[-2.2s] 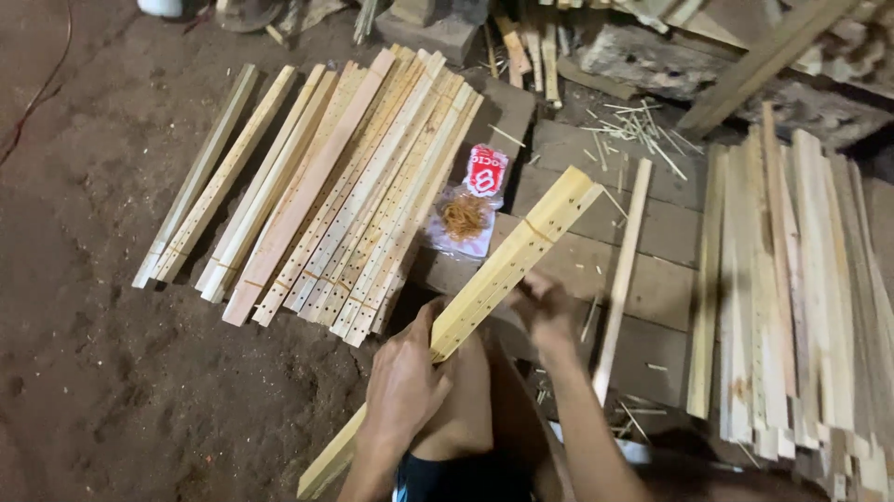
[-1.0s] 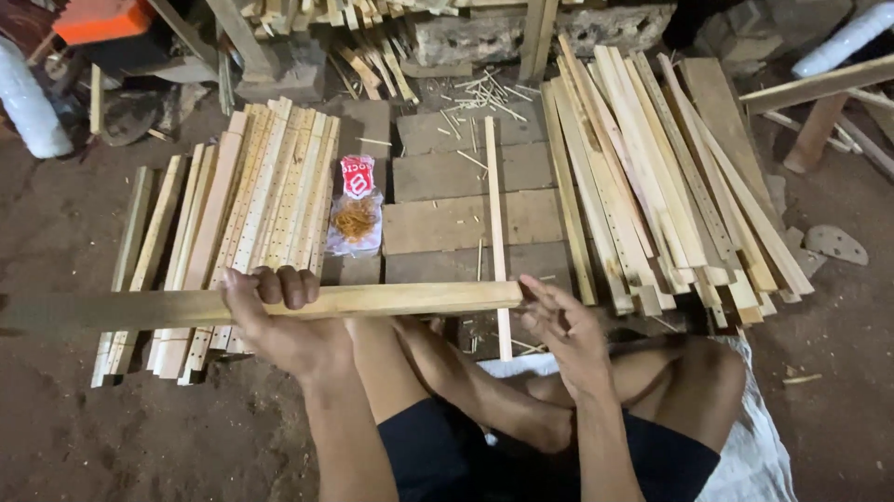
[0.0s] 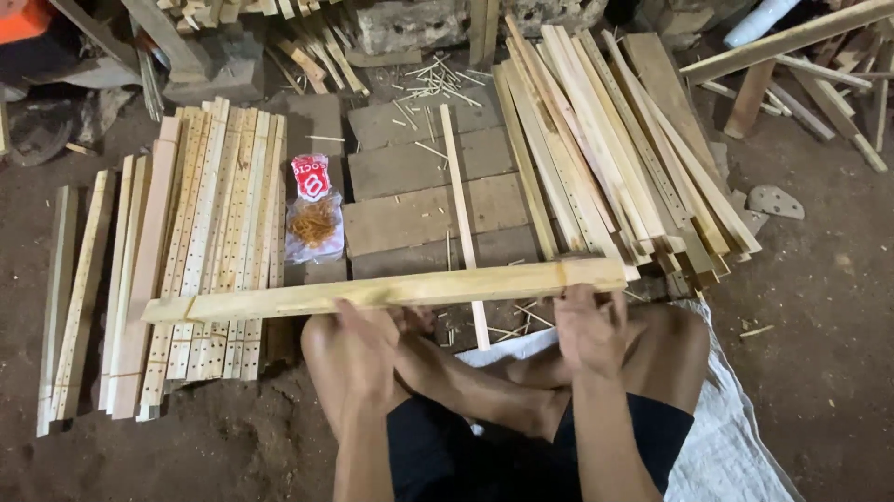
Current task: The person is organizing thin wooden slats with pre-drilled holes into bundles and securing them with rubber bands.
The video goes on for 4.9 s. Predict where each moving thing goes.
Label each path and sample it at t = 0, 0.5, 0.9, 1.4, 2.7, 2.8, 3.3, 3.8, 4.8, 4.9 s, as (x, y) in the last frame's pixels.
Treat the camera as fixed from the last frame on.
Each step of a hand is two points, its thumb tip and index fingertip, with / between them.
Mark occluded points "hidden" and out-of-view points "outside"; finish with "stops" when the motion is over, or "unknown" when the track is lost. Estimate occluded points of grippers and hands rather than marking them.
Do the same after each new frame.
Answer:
bundle of yellowish drilled wooden slats: (388, 291) (409, 342) (396, 346) (404, 362) (403, 377) (403, 376) (453, 309) (327, 275) (141, 278) (134, 286)
orange rubber band: (562, 276) (534, 284) (489, 255) (512, 273) (500, 282) (498, 281) (382, 205) (273, 134) hidden hidden
left hand: (347, 298)/(371, 328) (460, 323)/(456, 292) (449, 319)/(423, 307) (441, 345)/(439, 305) (463, 354)/(442, 335) (464, 355)/(441, 339) (397, 381)/(370, 349) (254, 390)/(218, 372) (120, 299)/(83, 289) (121, 299)/(88, 288)
right hand: (565, 315)/(599, 258) (556, 287)/(557, 279) (573, 311)/(563, 322) (578, 263)/(564, 265) (514, 304)/(489, 257) (507, 305)/(490, 263) (538, 223)/(534, 217) (284, 263)/(289, 241) (103, 261)/(125, 227) (113, 261)/(128, 230)

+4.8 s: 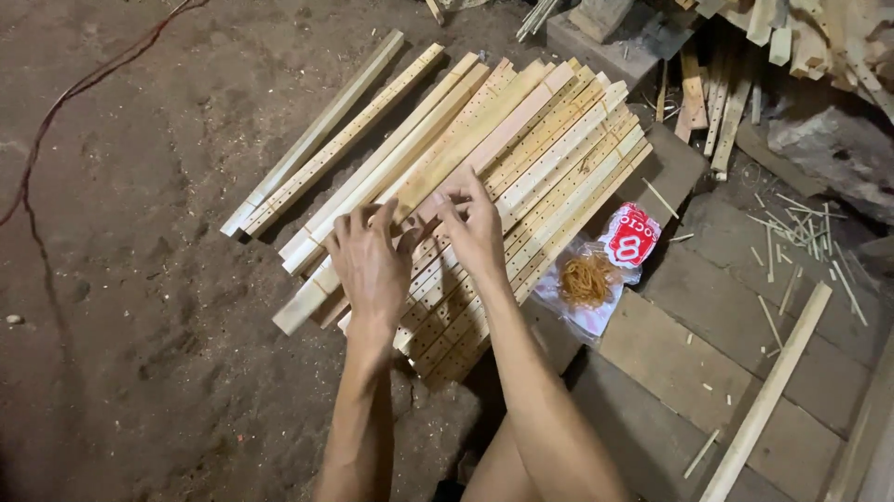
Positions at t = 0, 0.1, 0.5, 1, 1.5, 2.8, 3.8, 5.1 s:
left hand: (413, 239)/(397, 206) (413, 238)/(402, 208) (443, 263)/(438, 234) (602, 386)/(601, 350) outside outside outside outside
right hand: (435, 197)/(468, 171) (439, 201)/(465, 174) (455, 222)/(472, 195) (638, 369)/(654, 339) outside outside outside outside

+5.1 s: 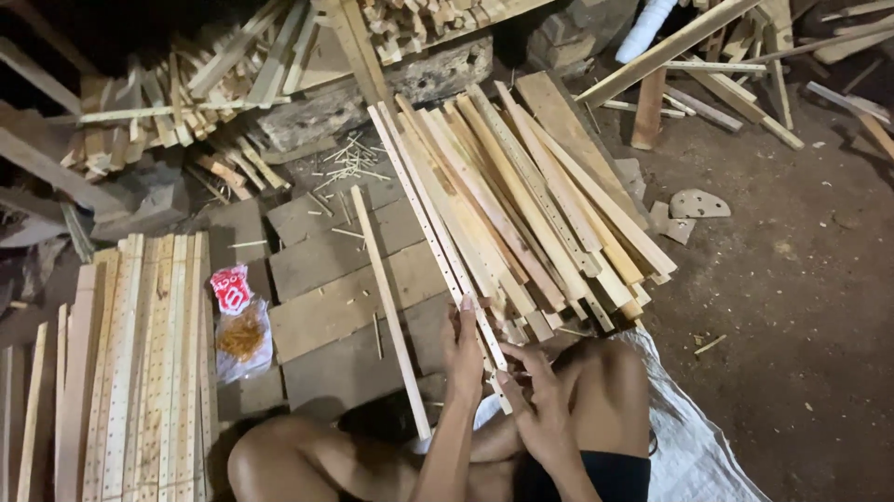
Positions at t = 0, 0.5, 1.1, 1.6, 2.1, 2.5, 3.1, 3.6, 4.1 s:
bundle of pale drilled wooden slats: (440, 248) (401, 262) (348, 273) (438, 305) (351, 425) (331, 484) (329, 482) outside outside
left hand: (465, 304)/(484, 302) (428, 323)/(440, 313) (380, 368)/(391, 353) (358, 472)/(357, 443) (361, 460)/(348, 430) (355, 499)/(342, 453) (350, 490)/(334, 447) (389, 490)/(374, 444) (366, 477)/(335, 458)
right hand: (500, 381)/(498, 347) (467, 434)/(473, 393) (429, 436)/(425, 411) (432, 320)/(423, 286) (364, 421)/(360, 376) (420, 369)/(456, 301) (417, 376)/(451, 307) (420, 394)/(410, 356) (414, 380)/(411, 344)

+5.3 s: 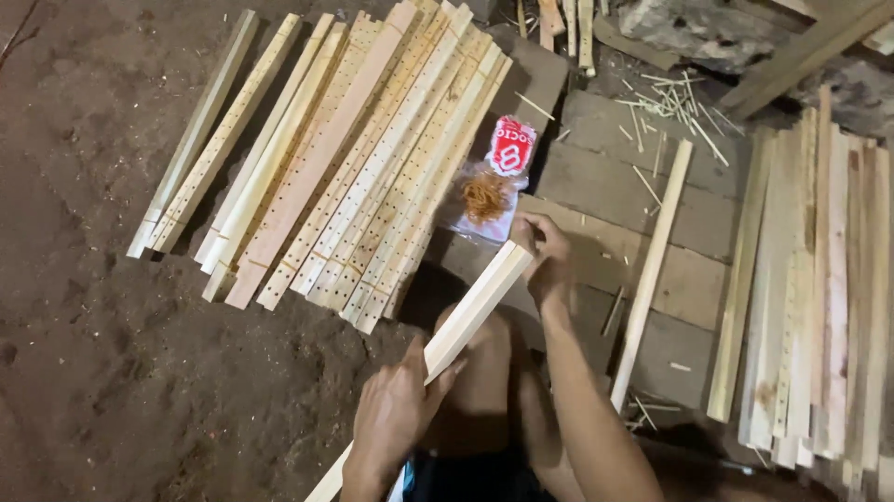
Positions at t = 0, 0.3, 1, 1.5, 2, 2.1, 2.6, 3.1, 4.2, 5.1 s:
bundle of pale drilled wooden slats: (416, 383) (408, 349) (400, 332) (398, 329) (433, 319) (459, 316) (653, 409) (719, 479) (639, 482) outside
left hand: (456, 365)/(423, 360) (448, 330)/(417, 335) (437, 321)/(415, 314) (439, 312)/(402, 296) (483, 304)/(453, 275) (508, 309)/(474, 302) (695, 442)/(666, 389) outside/(726, 459) outside/(681, 431) outside/(700, 476)
right hand: (519, 226)/(516, 220) (500, 191)/(496, 180) (510, 180)/(505, 179) (501, 186)/(502, 174) (548, 229)/(544, 220) (571, 253)/(565, 245) (730, 389)/(737, 377) (820, 473)/(809, 480) (881, 501)/outside outside

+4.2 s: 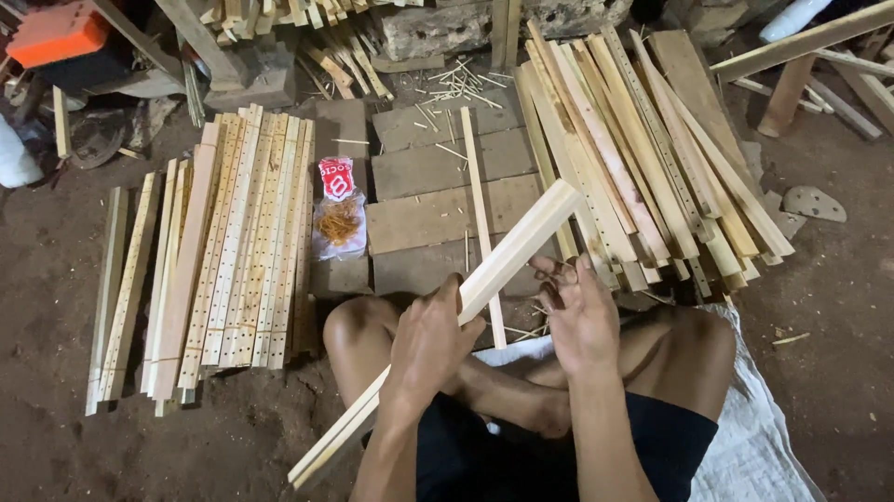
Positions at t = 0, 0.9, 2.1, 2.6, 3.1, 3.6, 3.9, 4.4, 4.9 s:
bundle of pale drilled wooden slats: (437, 332) (436, 348) (438, 347) (443, 353) (442, 357) (448, 332) stops
orange rubber band: hidden (573, 265) (561, 255) (542, 256) (525, 258) (492, 240) (496, 242) (485, 233) (488, 236)
orange rubber band: hidden hidden hidden hidden hidden hidden hidden (502, 315) (492, 331)
left hand: (472, 327)/(455, 286) (474, 344)/(467, 304) (475, 341)/(466, 307) (474, 350)/(463, 318) (475, 353)/(466, 325) (481, 341)/(474, 340) (483, 340)/(478, 340) (496, 328)/(491, 318) (479, 337)/(470, 347)
right hand: (588, 257)/(573, 271) (566, 290)/(571, 258) (589, 235)/(589, 214) (540, 276)/(531, 251) (536, 273)/(534, 255) (490, 341)/(479, 333) (507, 325)/(505, 333) (513, 309)/(514, 315) (537, 338)/(519, 366)

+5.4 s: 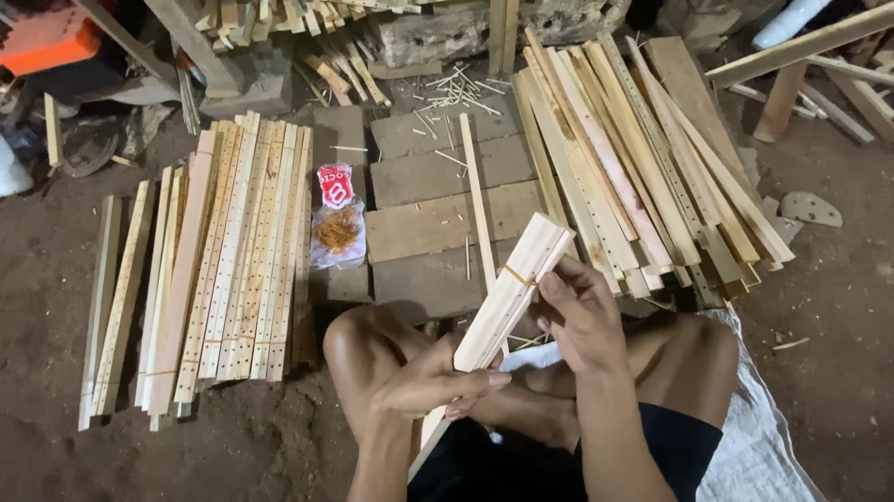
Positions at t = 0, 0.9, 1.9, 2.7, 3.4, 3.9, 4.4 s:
bundle of pale drilled wooden slats: (475, 356) (486, 357) (390, 228) (269, 300) (367, 371) (383, 376) (369, 361)
orange rubber band: (518, 276) (527, 282) hidden (33, 309) (209, 449) (248, 481) (205, 439)
left hand: (498, 384)/(495, 371) (508, 379)/(481, 393) (412, 257)/(446, 271) (205, 307)/(238, 269) (484, 337)/(461, 296) (488, 312)/(456, 292) (498, 331)/(477, 302)
right hand: (548, 281)/(537, 264) (550, 277)/(516, 273) (480, 317)/(476, 272) (513, 315)/(520, 277) (507, 311)/(505, 281) (531, 313)/(539, 259) (517, 311)/(516, 289)

